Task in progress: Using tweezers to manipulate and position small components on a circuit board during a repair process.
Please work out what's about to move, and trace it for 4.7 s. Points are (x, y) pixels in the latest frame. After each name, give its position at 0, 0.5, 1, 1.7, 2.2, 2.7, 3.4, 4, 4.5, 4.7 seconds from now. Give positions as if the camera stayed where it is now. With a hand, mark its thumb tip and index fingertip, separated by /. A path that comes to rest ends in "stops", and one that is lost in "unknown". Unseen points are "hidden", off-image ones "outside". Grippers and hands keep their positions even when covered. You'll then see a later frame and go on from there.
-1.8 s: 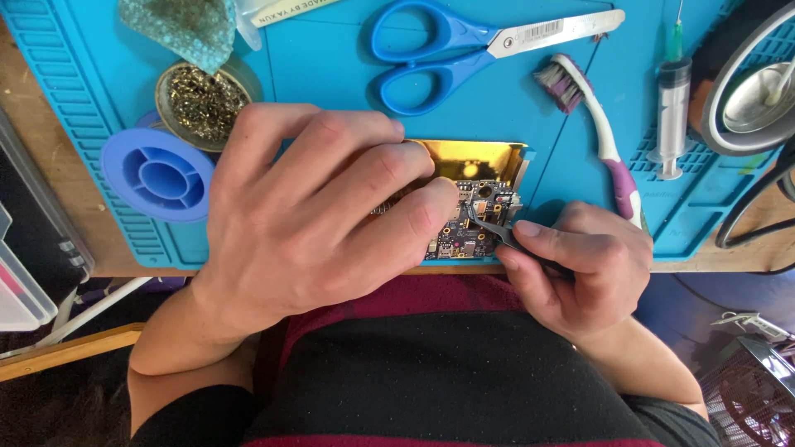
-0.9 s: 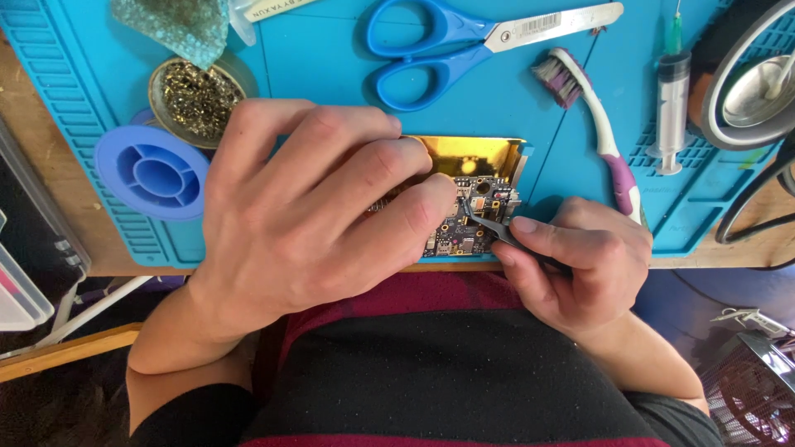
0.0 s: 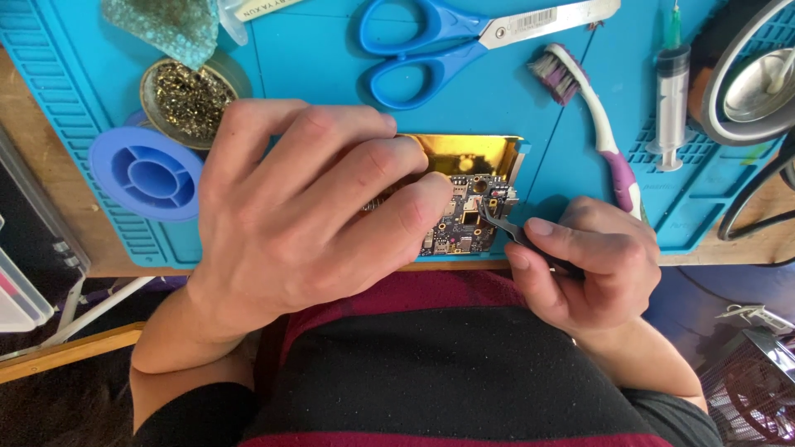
black curved-tip tweezers: (520, 236) (511, 240) (498, 250) (502, 248) (525, 234) (516, 233) (506, 233) stops
left hand: (410, 163)/(428, 195) (408, 160)/(430, 192) (452, 175)/(447, 189) (458, 182)/(444, 196) (415, 192)/(420, 208) (422, 212)/(426, 225) (423, 205)/(425, 225) (426, 214)/(426, 228) stops
right hand: (518, 246)/(546, 230) (508, 246)/(534, 231) (495, 259)/(515, 239) (500, 262)/(519, 238) (530, 249)/(549, 225) (519, 246)/(538, 225) (507, 247)/(519, 234) (510, 246)/(525, 233) stops

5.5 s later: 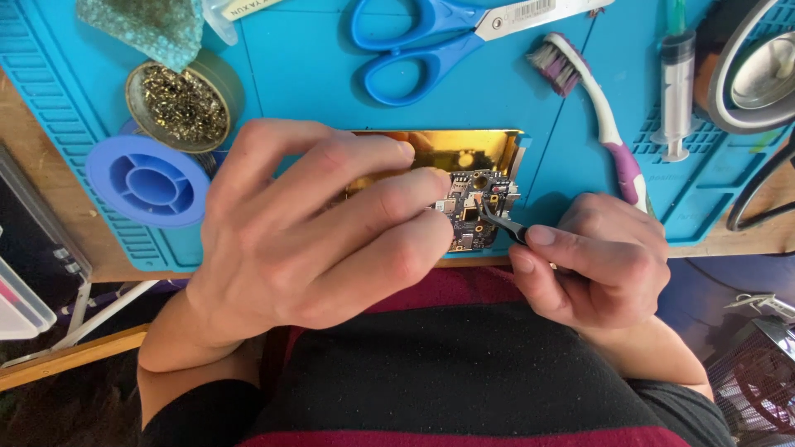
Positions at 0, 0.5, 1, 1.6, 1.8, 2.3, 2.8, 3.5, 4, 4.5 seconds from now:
black curved-tip tweezers: (520, 232) (526, 236) (508, 235) (504, 231) (504, 232) (508, 234) (516, 231) (524, 230) stops
left hand: (437, 207)/(432, 223) (451, 179)/(462, 192) (447, 172)/(462, 177) (434, 173)/(446, 189) (430, 177)/(446, 190) (444, 170)/(467, 161) (447, 184)/(458, 172) (452, 164)/(461, 170) (450, 163)/(474, 170) (446, 189)/(484, 149)
right hand: (521, 249)/(547, 236) (526, 251)/(550, 238) (509, 246)/(526, 238) (506, 244)/(522, 235) (508, 245)/(525, 236) (510, 247)/(527, 238) (520, 246)/(537, 233) (528, 247)/(550, 228) (528, 247)/(553, 230) (533, 245)/(558, 228)

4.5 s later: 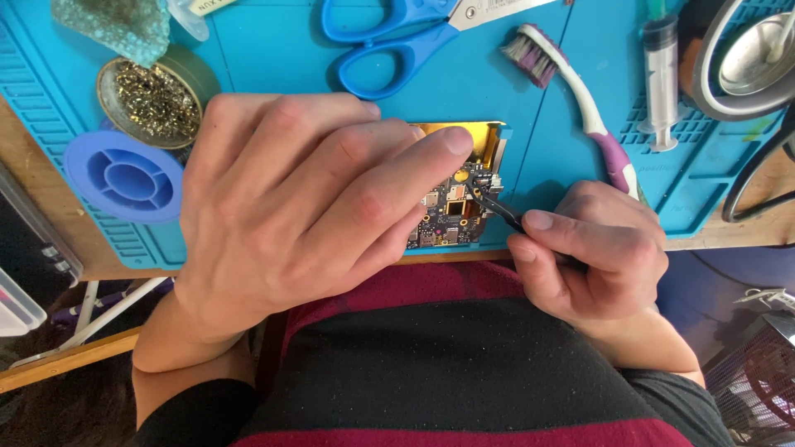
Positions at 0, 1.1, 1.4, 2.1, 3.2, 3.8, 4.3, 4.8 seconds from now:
black curved-tip tweezers: (517, 222) (506, 218) (513, 220) (508, 220) stops
left hand: (422, 179)/(460, 138) (425, 153)/(457, 147) (429, 163)/(458, 152) (432, 153)/(455, 153) (430, 164)/(459, 152) stops
right hand: (522, 237)/(547, 219) (512, 233)/(532, 220) (523, 235)/(535, 216) (523, 235)/(522, 216) (519, 229)/(528, 212) stops

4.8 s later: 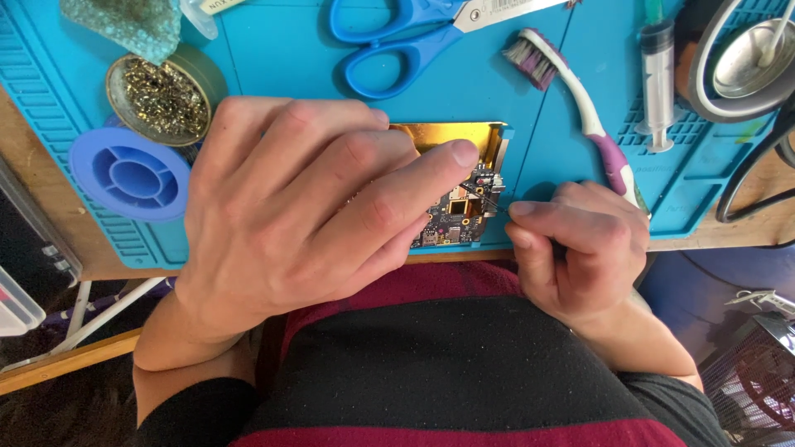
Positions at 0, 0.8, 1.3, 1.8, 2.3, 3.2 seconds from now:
black curved-tip tweezers: (507, 214) (587, 241) (598, 220) (631, 200) stops
left hand: (436, 159)/(462, 149) (423, 328)/(441, 289) (397, 406)/(367, 339) outside/(505, 435) (454, 304)/(455, 310) (471, 302)/(458, 261)
right hand: (522, 229)/(531, 210) (587, 243)/(601, 217) (570, 207)/(606, 203) (644, 388)/(657, 357) (649, 385)/(671, 356) unknown

